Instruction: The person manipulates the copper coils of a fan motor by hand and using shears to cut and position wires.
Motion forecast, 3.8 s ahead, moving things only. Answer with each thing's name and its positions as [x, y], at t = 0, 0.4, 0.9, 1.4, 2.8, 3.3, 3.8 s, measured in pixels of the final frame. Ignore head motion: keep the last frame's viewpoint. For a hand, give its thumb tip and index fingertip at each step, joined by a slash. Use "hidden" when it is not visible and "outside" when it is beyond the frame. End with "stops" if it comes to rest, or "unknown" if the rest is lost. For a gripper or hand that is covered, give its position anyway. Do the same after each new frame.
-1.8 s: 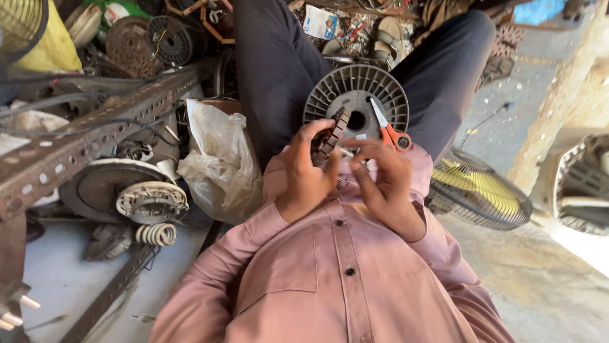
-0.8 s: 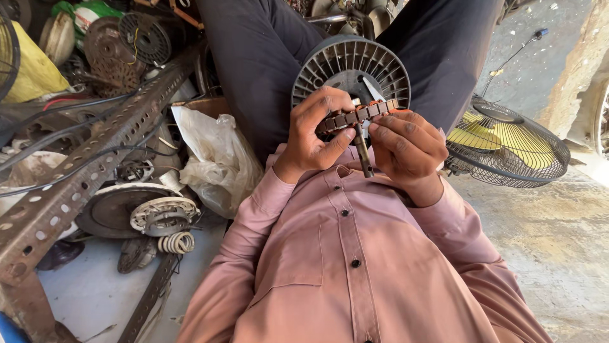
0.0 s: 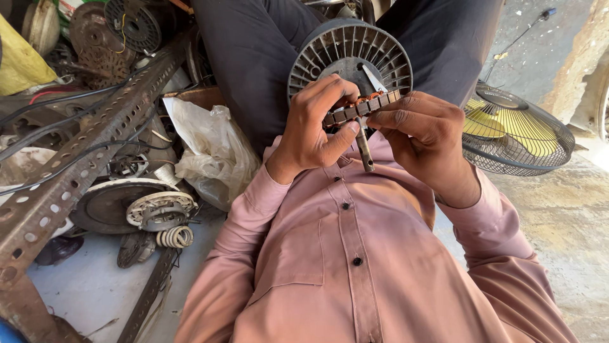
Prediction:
small white insulation paper piece: [364, 121] [386, 119] [363, 114] hidden hidden hidden hidden
left hand: [356, 123]/[350, 103] [367, 112]/[357, 94] [361, 117]/[359, 89] [361, 128]/[357, 88] [359, 125]/[353, 88] [343, 127]/[352, 95] [343, 127]/[352, 93]
right hand: [378, 123]/[371, 116] [398, 117]/[398, 116] [374, 114]/[371, 110] [377, 110]/[367, 105] [369, 111]/[359, 105] [358, 113]/[353, 107] [359, 115]/[352, 111]

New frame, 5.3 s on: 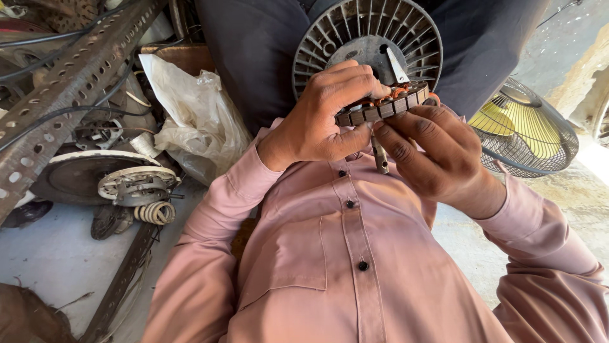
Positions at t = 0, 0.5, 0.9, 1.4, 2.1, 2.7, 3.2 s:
fan motor stator with copper coils and shaft: [383, 107] [382, 104] [379, 101] [379, 96] [379, 89] [377, 86] [379, 93]
left hand: [370, 132]/[383, 92] [373, 127]/[384, 93] [352, 125]/[374, 90] [370, 120]/[365, 94] [367, 110]/[368, 105] [378, 115]/[367, 98] [375, 114]/[365, 87]
right hand: [385, 142]/[381, 121] [385, 134]/[376, 115] [387, 117]/[401, 111] [388, 114]/[406, 112] [392, 119]/[411, 120] [386, 117]/[407, 117] [382, 112]/[406, 120]

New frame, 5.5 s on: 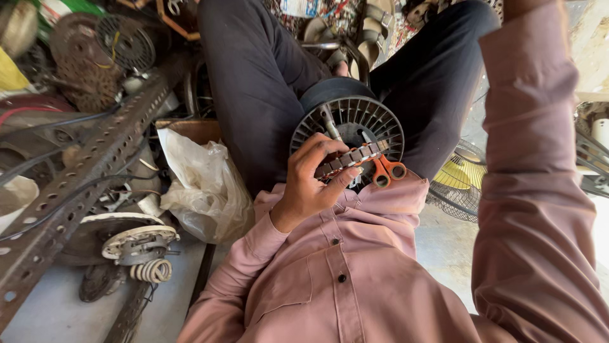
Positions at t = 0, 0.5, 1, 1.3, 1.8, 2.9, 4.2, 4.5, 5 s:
fan motor stator with copper coils and shaft: [350, 159] [349, 146] [345, 147] [346, 147] [346, 148] [343, 147] [337, 152] stops
blue-handled screwdriver: hidden [473, 154] [411, 163] [413, 183] [428, 170] [406, 182] [389, 198] [417, 191] [396, 196]
left hand: [358, 169]/[345, 151] [356, 158]/[348, 139] [354, 160]/[348, 138] [353, 162]/[347, 141] [354, 161]/[347, 142] [352, 160]/[344, 140] [340, 166]/[333, 144] [338, 167]/[335, 141] [345, 167]/[336, 144]
right hand: outside [460, 151]/[500, 132] [388, 153]/[419, 149] [371, 164]/[389, 164] [382, 158]/[404, 155] [366, 157]/[378, 157] [351, 162]/[358, 168] [381, 170]/[397, 170] [367, 167]/[372, 170]

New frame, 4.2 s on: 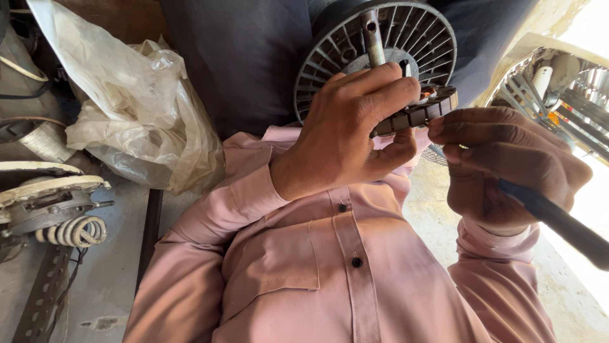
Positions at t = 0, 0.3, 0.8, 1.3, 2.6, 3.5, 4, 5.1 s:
fan motor stator with copper coils and shaft: [409, 111] [411, 113] [409, 113] [402, 110] [408, 103] [407, 104] [408, 101] [401, 140]
blue-handled screwdriver: [528, 198] [558, 186] [526, 191] [520, 211] [496, 183] [441, 198] [436, 201] hidden
left hand: [406, 132]/[411, 99] [402, 132]/[413, 94] [416, 133]/[412, 99] [404, 130]/[405, 96] [427, 125]/[445, 93] [427, 124]/[444, 95] [430, 122]/[441, 90] [418, 168]/[411, 133]
right hand: [451, 133]/[466, 144] [491, 148]/[515, 149] [468, 140]/[481, 147] [486, 156]/[485, 168] [469, 156]/[493, 153] [434, 149]/[442, 162] [440, 137]/[443, 163] [585, 41]/[569, 44]

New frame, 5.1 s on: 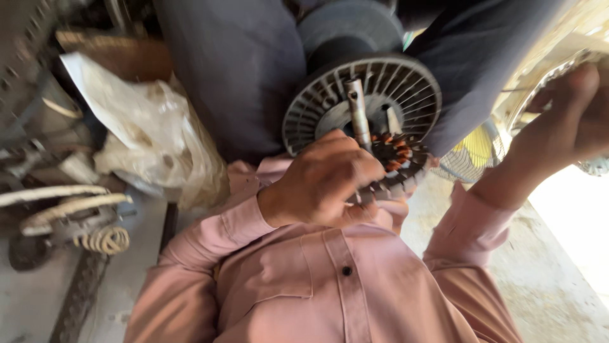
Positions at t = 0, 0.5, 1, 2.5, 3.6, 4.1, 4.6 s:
fan motor stator with copper coils and shaft: [383, 169] [376, 159] [383, 136] stops
orange-handled scissors: [393, 122] [393, 122] [393, 122] [417, 230] [426, 208] [380, 154] [429, 180]
left hand: [384, 204]/[377, 171] [391, 184]/[403, 147] [336, 149]/[320, 121] [405, 286]/[393, 277] [373, 253]/[359, 242] [324, 165]/[325, 157] [410, 250]/[400, 224]

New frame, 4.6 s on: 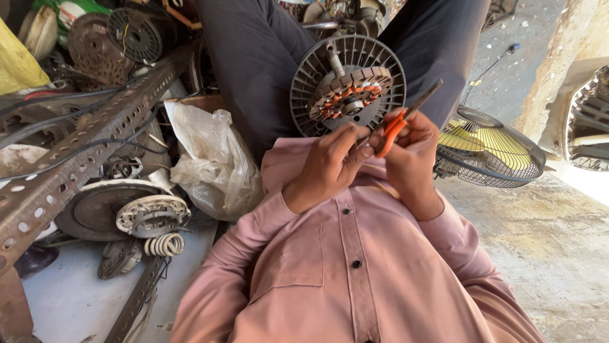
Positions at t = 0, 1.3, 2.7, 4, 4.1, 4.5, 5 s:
orange-handled scissors: [400, 122] [381, 174] [371, 122] [409, 64] [401, 70] [397, 74] [404, 81]
grey ribbed plastic spool: [348, 86] [348, 86] [348, 86] [347, 88] [348, 88] [356, 100] [345, 90]
left hand: [372, 147]/[364, 136] [364, 153]/[359, 156] [308, 123]/[306, 117] [298, 62]/[304, 44] [300, 58]/[307, 41] [294, 70]/[299, 50] [292, 64]/[297, 47]
right hand: [377, 137]/[389, 119] [383, 191]/[375, 168] [368, 129]/[370, 113] [385, 70]/[399, 50] [386, 71]/[398, 51] [385, 63]/[396, 44] [384, 76]/[403, 53]

